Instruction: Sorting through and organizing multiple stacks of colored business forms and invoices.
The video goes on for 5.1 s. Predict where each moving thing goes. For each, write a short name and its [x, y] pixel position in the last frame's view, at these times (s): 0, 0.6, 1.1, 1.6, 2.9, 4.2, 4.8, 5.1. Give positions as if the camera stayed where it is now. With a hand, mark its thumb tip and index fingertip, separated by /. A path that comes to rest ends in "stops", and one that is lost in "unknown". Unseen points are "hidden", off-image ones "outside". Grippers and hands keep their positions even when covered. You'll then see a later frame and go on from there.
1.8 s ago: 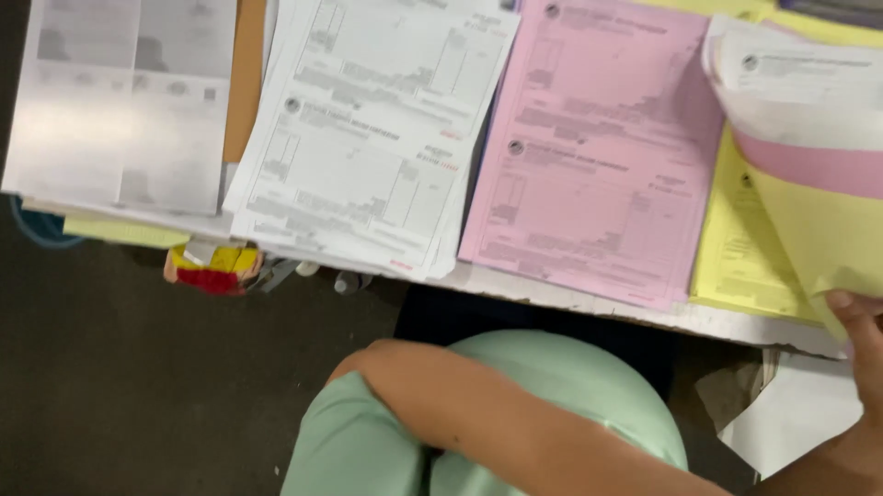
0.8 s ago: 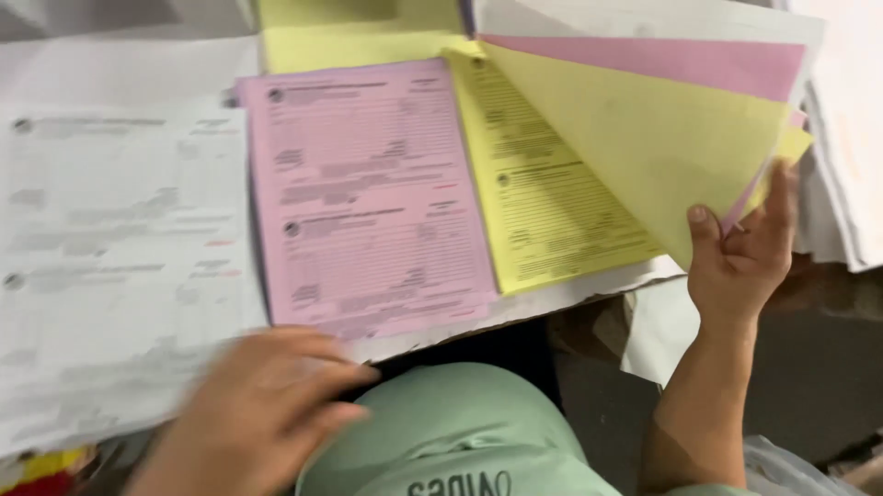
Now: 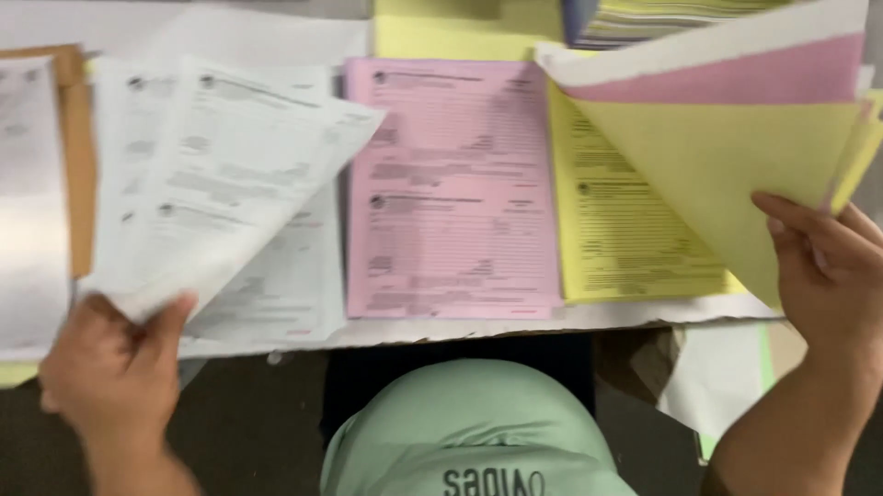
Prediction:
bundle of white, pink and yellow forms: [724, 138] [734, 143] [771, 105] [874, 66] [630, 153] hidden [702, 113] [696, 114]
white invoice sheet: [228, 186] [435, 181] [411, 125] [447, 107] hidden hidden hidden hidden
pink invoice sheet: [455, 189] [455, 189] [453, 162] [527, 100] hidden hidden hidden hidden
white invoice sheet: hidden [226, 186] [226, 186] [226, 186] [226, 186] [233, 159] [380, 157] [396, 153]
yellow invoice sheet: [621, 214] [621, 214] [621, 214] [621, 214] [694, 230] hidden hidden hidden
left hand: [182, 299]/[146, 275] [487, 302]/[487, 289] [431, 209]/[414, 220] [509, 181]/[532, 122] [655, 250]/[657, 246] [231, 293]/[223, 280] [442, 272]/[446, 248] [435, 270]/[428, 264]
right hand: [780, 212]/[767, 203] [778, 223]/[764, 214] [833, 200]/[830, 179] outside [673, 276]/[677, 236] unknown

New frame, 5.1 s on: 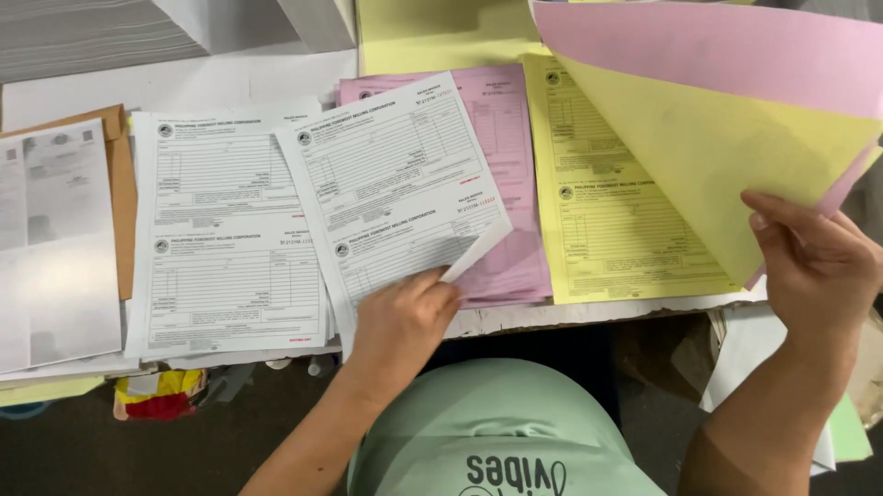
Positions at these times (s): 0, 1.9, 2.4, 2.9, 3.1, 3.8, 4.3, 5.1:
bundle of white, pink and yellow forms: [717, 117] [728, 108] [710, 103] [690, 97] [721, 106] [708, 128] [704, 77] [692, 97]
white invoice sheet: [232, 231] [232, 231] [241, 235] [257, 203] [431, 190] [425, 130] [581, 187] hidden
left hand: [455, 301]/[449, 295] [412, 313]/[403, 302] [281, 359]/[274, 343] [321, 286]/[328, 250] [482, 313]/[480, 293] [397, 233]/[389, 191] [611, 266]/[618, 248] [482, 296]/[484, 284]
right hand: [756, 212]/[755, 195] [789, 239]/[796, 235] unknown

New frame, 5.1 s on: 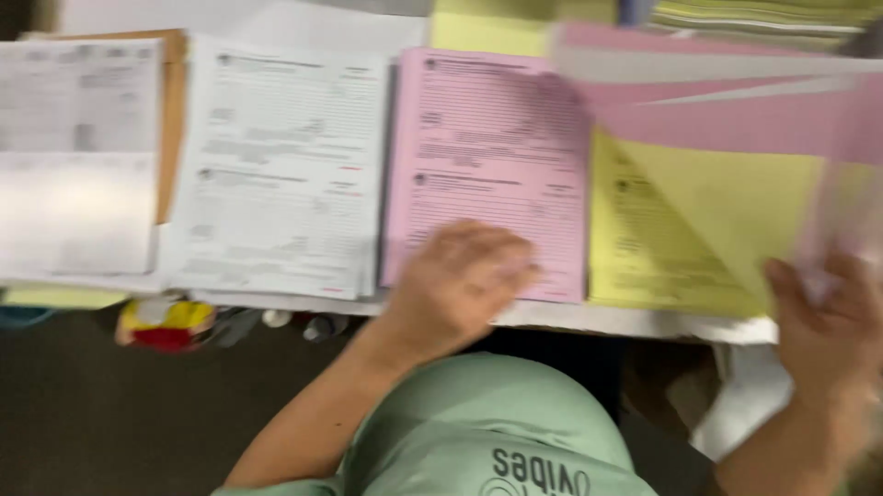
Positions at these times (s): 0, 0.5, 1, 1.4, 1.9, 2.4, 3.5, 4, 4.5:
bundle of white, pink and yellow forms: [745, 145] [749, 145] [753, 145] [769, 157] [746, 155] [881, 116] [674, 155] [701, 151] [721, 149]
white invoice sheet: [283, 168] [307, 180] [365, 143] [450, 179] [455, 186] [498, 121] hidden hidden hidden
pink invoice sheet: [490, 172] [490, 172] [490, 172] [490, 172] [490, 172] [614, 125] hidden hidden hidden
white invoice sheet: hidden hidden [271, 173] [271, 173] [271, 173] [271, 173] [271, 173] [271, 173] [329, 177]
yellow invoice sheet: [648, 234] [648, 234] [648, 234] [648, 234] [648, 234] [648, 234] [744, 280] hidden hidden
left hand: [526, 288]/[530, 275] [283, 299]/[283, 287] [408, 230]/[435, 189] [513, 300]/[524, 286] [508, 291]/[499, 285] [544, 195]/[588, 161] [698, 274]/[693, 277] [388, 283]/[377, 231] [294, 300]/[306, 275]

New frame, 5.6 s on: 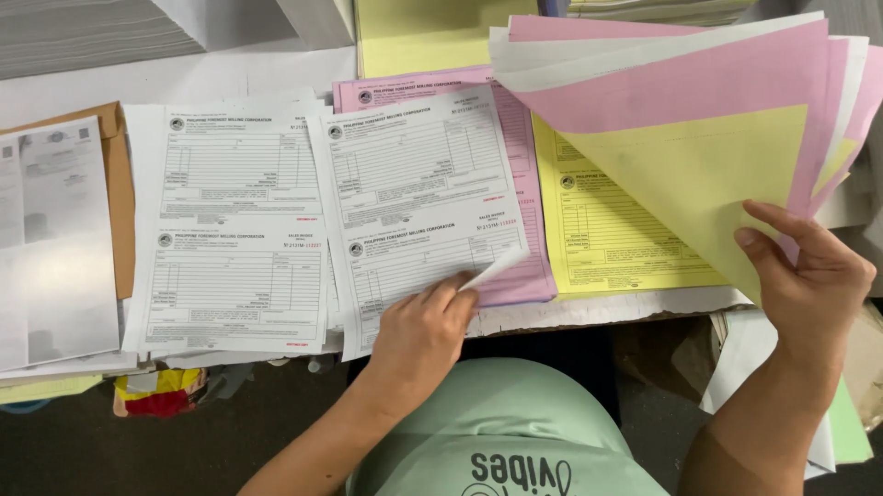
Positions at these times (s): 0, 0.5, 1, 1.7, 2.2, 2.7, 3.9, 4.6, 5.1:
bundle of white, pink and yellow forms: [697, 131] [683, 128] [849, 143] [618, 136] [625, 99] [618, 116] [553, 196] [596, 152] [516, 199]
white invoice sheet: [421, 214] [436, 186] [566, 152] hidden hidden hidden hidden hidden hidden
pink invoice sheet: [524, 207] [478, 234] hidden hidden hidden hidden hidden hidden hidden
yellow invoice sheet: [614, 227] [614, 227] [614, 227] [711, 254] hidden hidden hidden hidden hidden
left hand: [464, 309]/[467, 301] [435, 277]/[430, 256] [598, 260]/[628, 222] [638, 242]/[638, 240] [738, 311]/[737, 288] [441, 163]/[420, 123] [413, 239]/[346, 204] [424, 224]/[388, 190] [433, 195]/[409, 151]
right hand: [745, 230]/[760, 206] [748, 225]/[757, 202] outside [702, 277]/[683, 213] [761, 190]/[745, 170] [833, 108]/[840, 45] [698, 205]/[728, 183] [676, 224]/[699, 210] [590, 192]/[611, 124]

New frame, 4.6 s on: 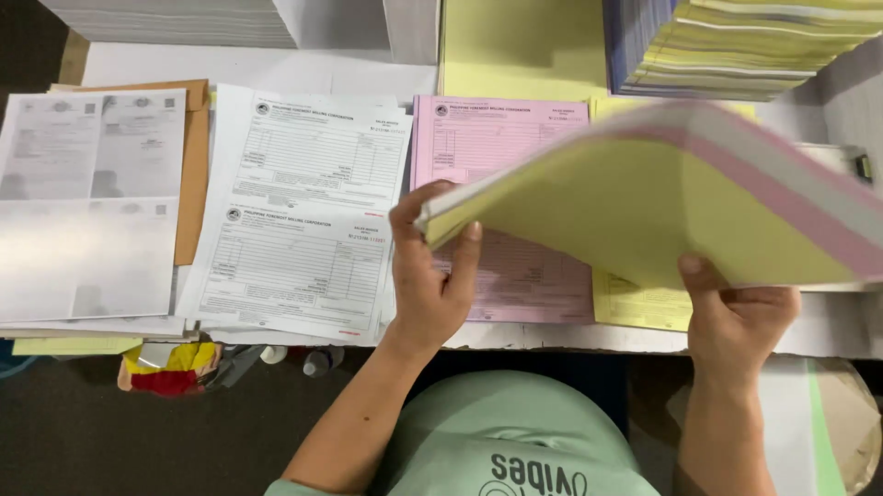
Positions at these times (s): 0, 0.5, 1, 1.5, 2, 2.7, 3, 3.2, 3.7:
bundle of white, pink and yellow forms: [642, 186] [544, 221] [645, 195] [653, 186] [615, 196] [689, 107] [641, 114] [634, 126] [623, 140]
left hand: [475, 228]/[446, 191] [466, 206]/[453, 160] [477, 250]/[438, 192] [437, 215]/[432, 199] [470, 223]/[466, 205] [509, 188]/[492, 149] [472, 187]/[456, 165] [472, 196]/[457, 165] [460, 205]/[436, 175]
right hand: [695, 262]/[716, 254] [608, 226]/[640, 167] [703, 287]/[747, 261] [771, 230]/[836, 229] [640, 207]/[638, 150] [752, 196]/outside [681, 193]/[743, 160] [667, 207]/[717, 181] [661, 221]/[692, 201]

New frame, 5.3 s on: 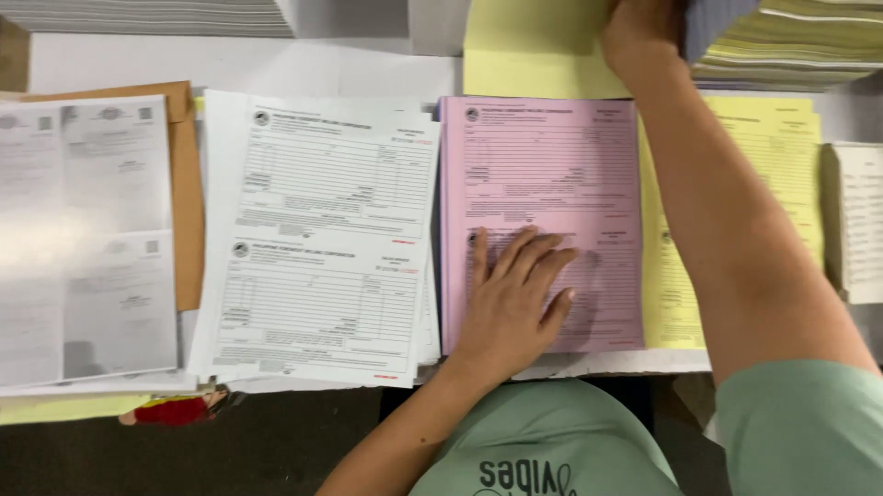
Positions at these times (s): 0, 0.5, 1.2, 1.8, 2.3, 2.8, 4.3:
left hand: [571, 295]/[573, 252] [568, 309]/[568, 265] [568, 326]/[567, 281] [560, 318]/[558, 276] [549, 329]/[547, 284] [571, 326]/[564, 281] [257, 294]/[260, 264]

